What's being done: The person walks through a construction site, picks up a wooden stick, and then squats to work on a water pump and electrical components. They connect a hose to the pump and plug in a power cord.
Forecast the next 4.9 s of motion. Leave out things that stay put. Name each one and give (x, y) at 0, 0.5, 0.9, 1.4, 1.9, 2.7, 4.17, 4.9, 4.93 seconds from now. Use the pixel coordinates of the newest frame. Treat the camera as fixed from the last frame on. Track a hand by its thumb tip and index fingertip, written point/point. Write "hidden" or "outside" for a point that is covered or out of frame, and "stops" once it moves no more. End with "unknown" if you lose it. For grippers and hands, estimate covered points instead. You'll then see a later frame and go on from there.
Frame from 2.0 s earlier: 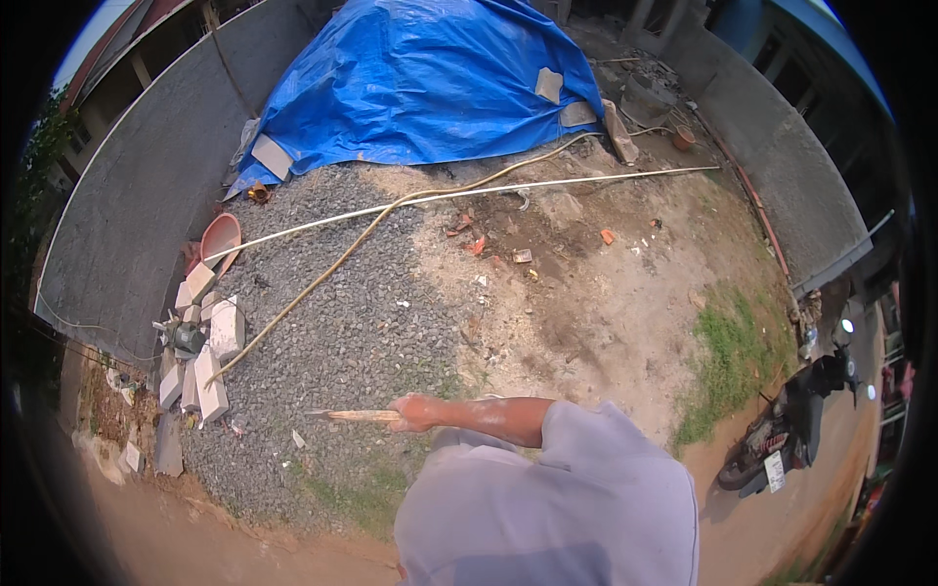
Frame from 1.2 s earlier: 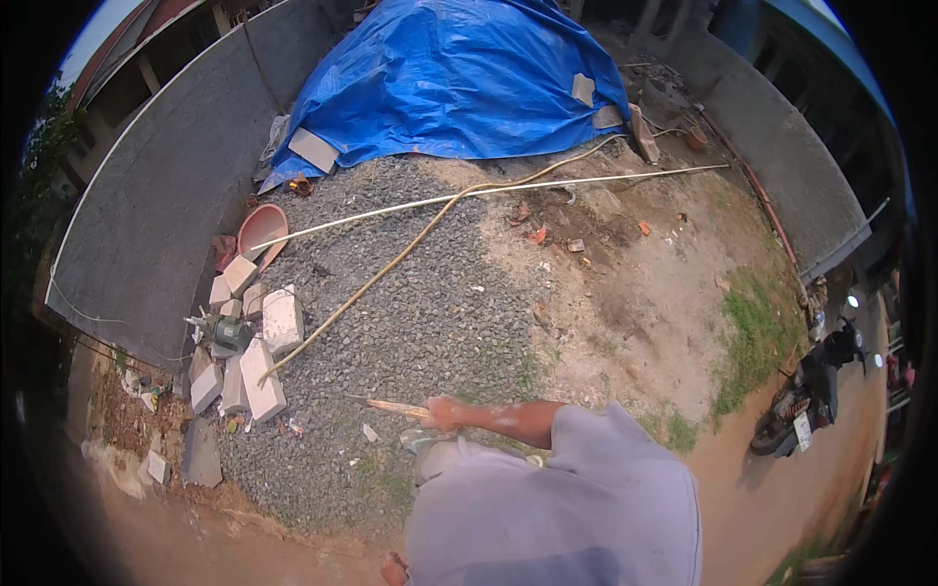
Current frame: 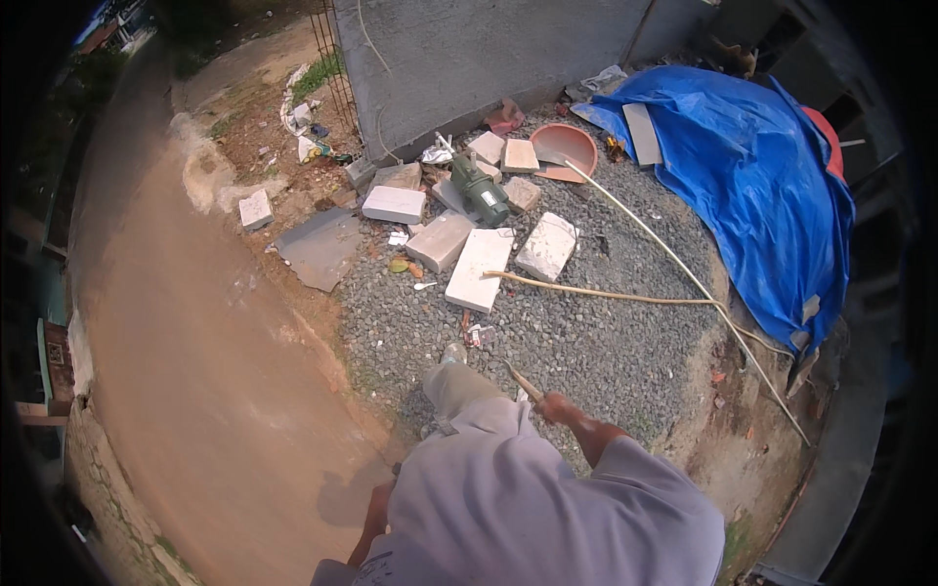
wooden stick tool: (528, 387) (489, 307) (490, 247) (493, 226) (506, 221) (513, 146) (433, 120) stops
left hand: (389, 478)/(392, 488) (342, 375)/(336, 395) (338, 296)/(331, 310) (327, 280)/(319, 292) (339, 237)/(327, 247) (415, 164)/(415, 170) (462, 168)/(462, 174) stops
right hand: (534, 406)/(541, 413) (502, 332)/(508, 323) (506, 268)/(513, 261) (502, 241)/(513, 240) (503, 238)/(517, 234) (520, 158)/(523, 151) (443, 111)/(442, 112) stops

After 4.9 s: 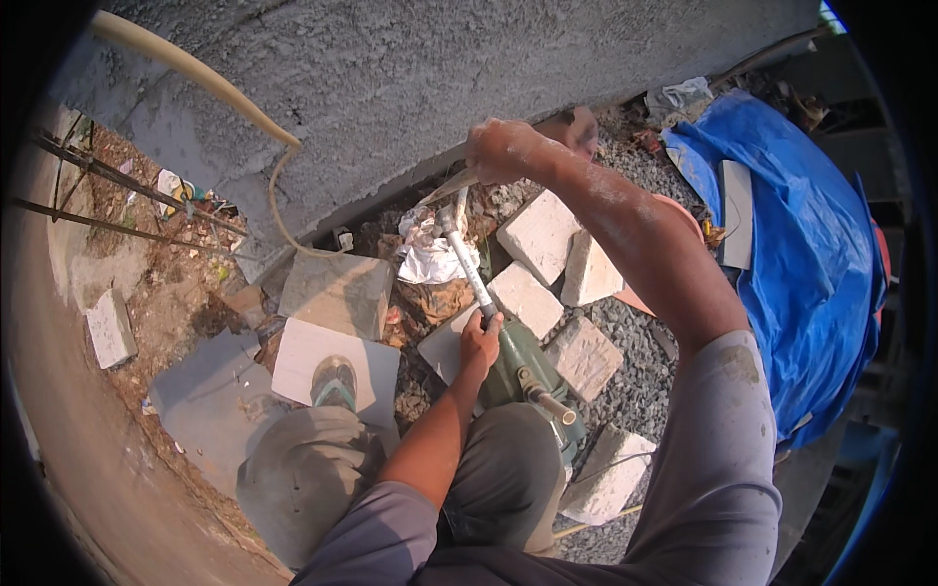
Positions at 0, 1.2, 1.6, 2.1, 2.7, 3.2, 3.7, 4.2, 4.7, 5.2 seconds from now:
wooden stick tool: (454, 185) (449, 184) (461, 187) (460, 185) (532, 217) (503, 274) (483, 272) (538, 270) (526, 266) (506, 251)
left hand: (500, 315)/(492, 317) (505, 307)/(495, 304) (507, 311)/(498, 310) (501, 312)/(492, 317) (437, 294)/(429, 287) (432, 283)/(431, 255) (435, 292)/(434, 262) (422, 290)/(429, 264) (408, 239)/(410, 230) outside
right hand: (493, 171)/(480, 166) (496, 173)/(488, 171) (499, 178)/(499, 172) (494, 176)/(493, 170) (564, 231)/(561, 227) (515, 292)/(512, 292) (497, 297)/(503, 302) (538, 291)/(538, 287) (522, 287)/(519, 272) (507, 271)/(501, 256)

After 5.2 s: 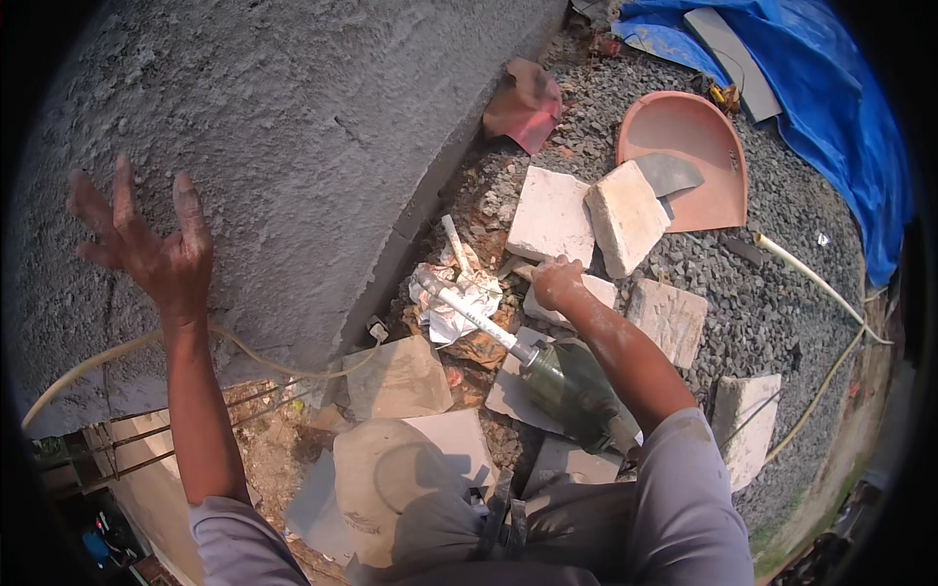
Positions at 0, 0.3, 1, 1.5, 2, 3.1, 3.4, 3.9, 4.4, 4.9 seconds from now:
wooden stick tool: (522, 270) (551, 282) stops
short white PVC pipe: (456, 243) (456, 243) (457, 232) (466, 244) (486, 244) (502, 243) (511, 242) (501, 244) stops
crumpled white wrapper: (456, 300) (456, 300) (456, 300) (456, 300) (456, 300) (456, 300) (456, 300) (462, 282) (464, 273) (458, 273)
left hand: (182, 172)/(133, 151) (196, 156)/(145, 136) (187, 162)/(145, 153) (198, 154)/(167, 138) (200, 156)/(164, 138) (215, 144)/(168, 137) (279, 245)/(268, 236) (471, 340)/(480, 303) (481, 322)/(472, 287) (472, 299)/(470, 280)
right hand: (538, 285)/(526, 271) (472, 292)/(490, 272) (461, 262)/(461, 246) (460, 280)/(470, 262) (465, 273)/(475, 266) (473, 278)/(485, 263) (478, 275)/(504, 260) (469, 268)/(475, 274) (489, 257)/(489, 268) (488, 262)/(492, 264)

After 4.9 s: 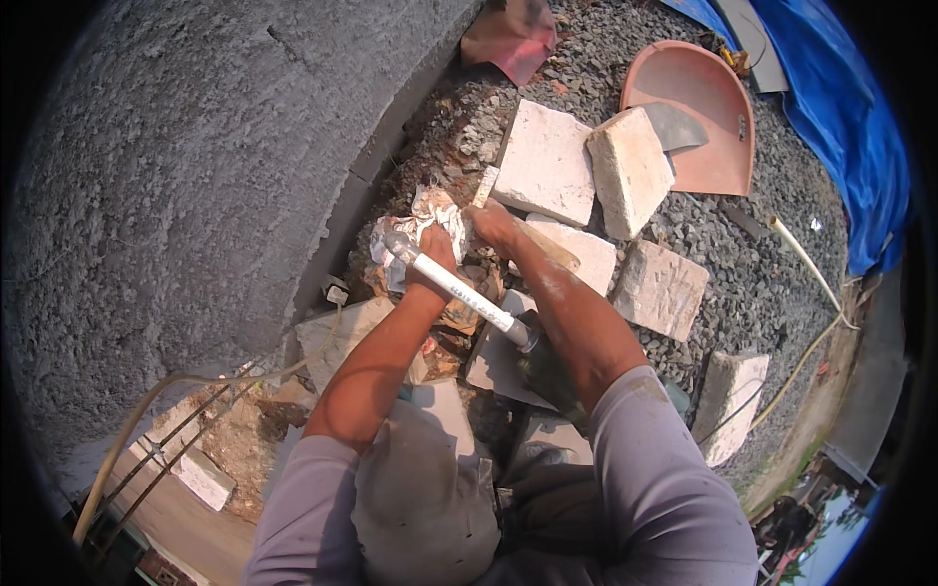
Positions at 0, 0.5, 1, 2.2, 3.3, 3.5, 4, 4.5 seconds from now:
short white PVC pipe: (484, 190) (476, 193) (467, 192) (445, 196) (459, 196) stops
left hand: (444, 255)/(441, 232) (439, 262)/(440, 236) (436, 258)/(438, 236) (432, 259)/(437, 235) (467, 301)/(469, 287) (461, 324)/(464, 311) (473, 307)/(475, 277) (463, 310)/(470, 281)
right hand: (463, 211)/(467, 212) (454, 234)/(467, 209) (442, 222)/(458, 223) (452, 230)/(459, 218) (453, 251)/(471, 217) (454, 257)/(467, 215) (464, 250)/(457, 233) (462, 253)/(464, 237)

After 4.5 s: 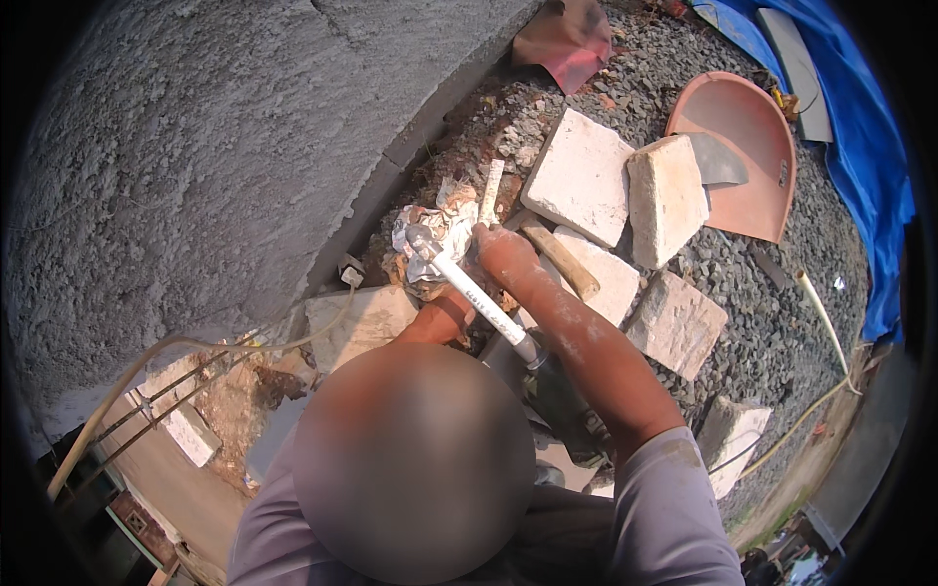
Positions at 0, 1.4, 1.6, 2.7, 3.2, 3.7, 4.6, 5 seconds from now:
left hand: (473, 311)/(485, 283) (449, 285)/(450, 254) (448, 300)/(449, 256) (410, 486)/(401, 456) (354, 569)/(339, 543) outside unknown
right hand: (481, 254)/(485, 238) (478, 278)/(469, 238) (482, 262)/(487, 256) (609, 436)/(592, 435) (589, 423)/(581, 423) (596, 554)/(594, 543) outside outside

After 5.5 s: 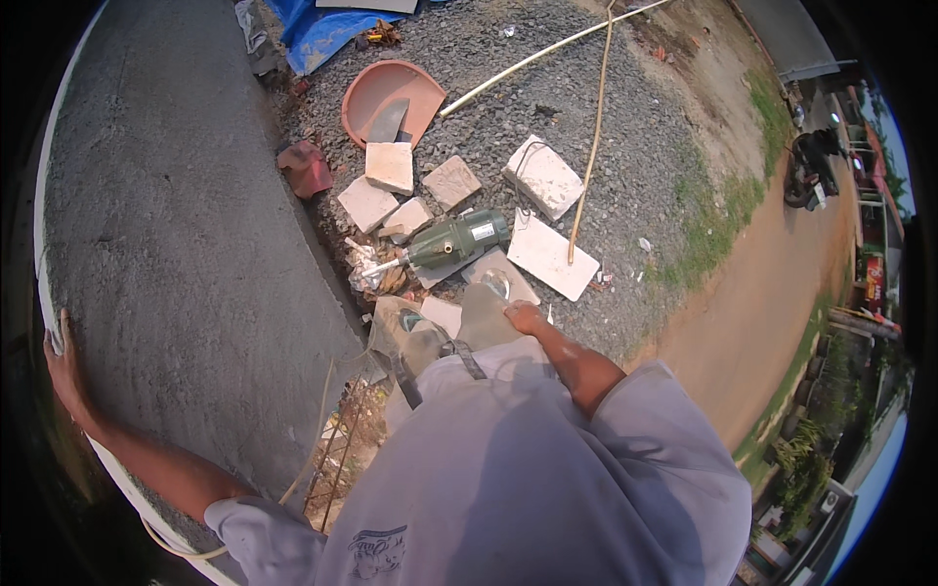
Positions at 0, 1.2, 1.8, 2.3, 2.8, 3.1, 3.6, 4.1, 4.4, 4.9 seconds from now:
left hand: (62, 315)/(43, 328) (78, 299)/(60, 323) (76, 298)/(60, 322) (71, 302)/(53, 325) (75, 293)/(55, 311) (71, 293)/(49, 316) (65, 304)/(46, 321) (65, 310)/(47, 317) (60, 313)/(47, 324) (136, 291)/(111, 286)
right hand: (500, 313)/(508, 312) (491, 281)/(498, 274) (484, 289)/(495, 282) (470, 301)/(483, 298) (471, 303)/(477, 304) (479, 302)/(485, 303) (513, 322)/(516, 324) (539, 333)/(542, 337) (535, 319)/(535, 323) (562, 287)/(562, 290)

